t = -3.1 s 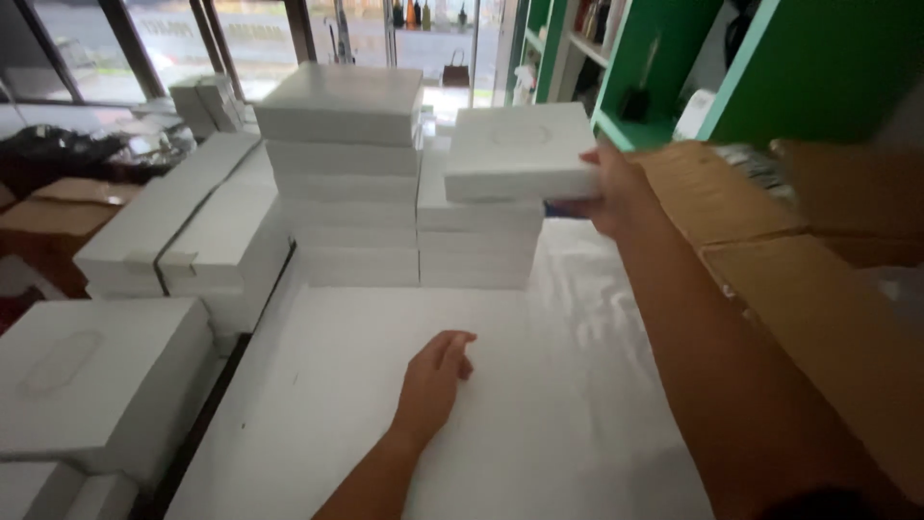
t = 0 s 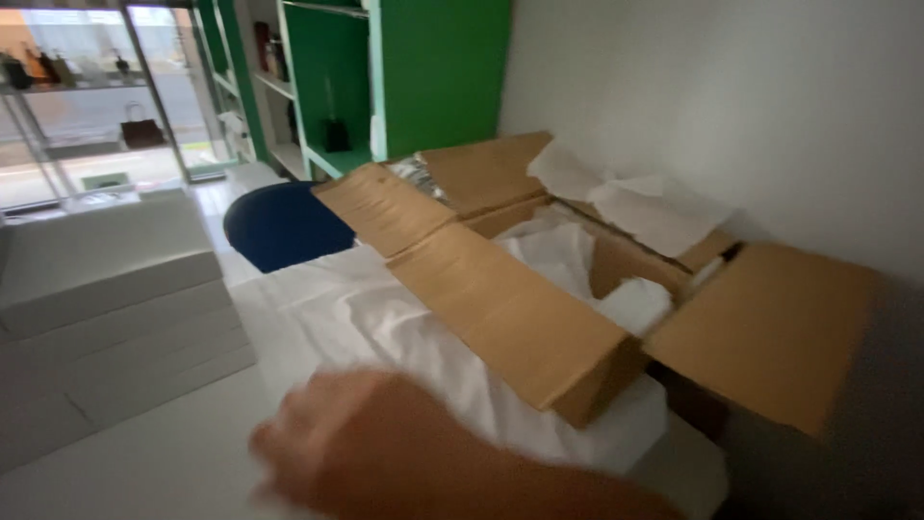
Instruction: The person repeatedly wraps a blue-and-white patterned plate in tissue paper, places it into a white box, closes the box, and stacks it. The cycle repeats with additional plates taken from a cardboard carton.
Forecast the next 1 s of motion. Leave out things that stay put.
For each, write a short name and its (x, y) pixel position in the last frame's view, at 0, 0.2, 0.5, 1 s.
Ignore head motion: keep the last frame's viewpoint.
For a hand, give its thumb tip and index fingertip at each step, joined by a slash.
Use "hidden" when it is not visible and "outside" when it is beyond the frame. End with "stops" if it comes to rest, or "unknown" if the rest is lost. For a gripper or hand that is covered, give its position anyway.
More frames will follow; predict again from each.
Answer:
blue-and-white patterned plate with tissue paper: (632, 308) (632, 308) (632, 308) (618, 325)
right hand: (261, 484)/(280, 456) (401, 283)/(418, 294) (523, 198)/(540, 193) (606, 313)/(602, 311)

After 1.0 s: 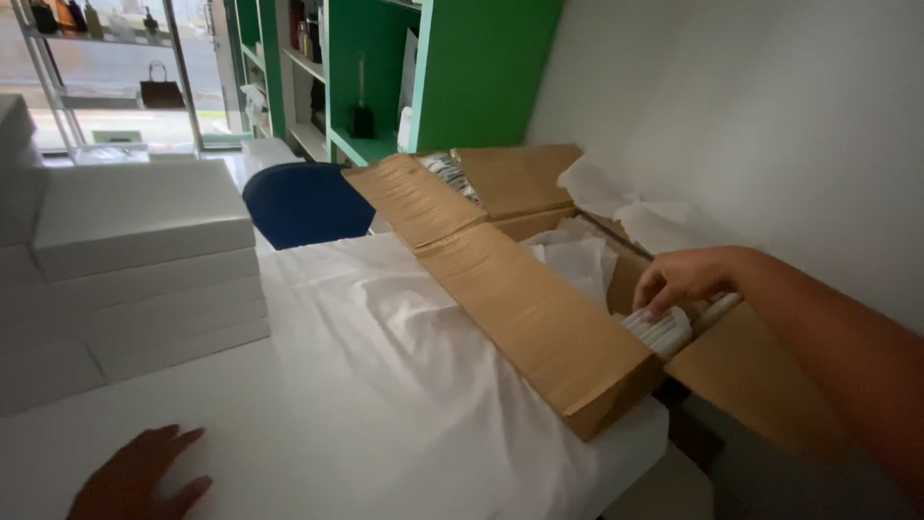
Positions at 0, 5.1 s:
blue-and-white patterned plate with tissue paper: (657, 332) (510, 189)
right hand: (646, 320)/(640, 319) (531, 257)/(555, 208)

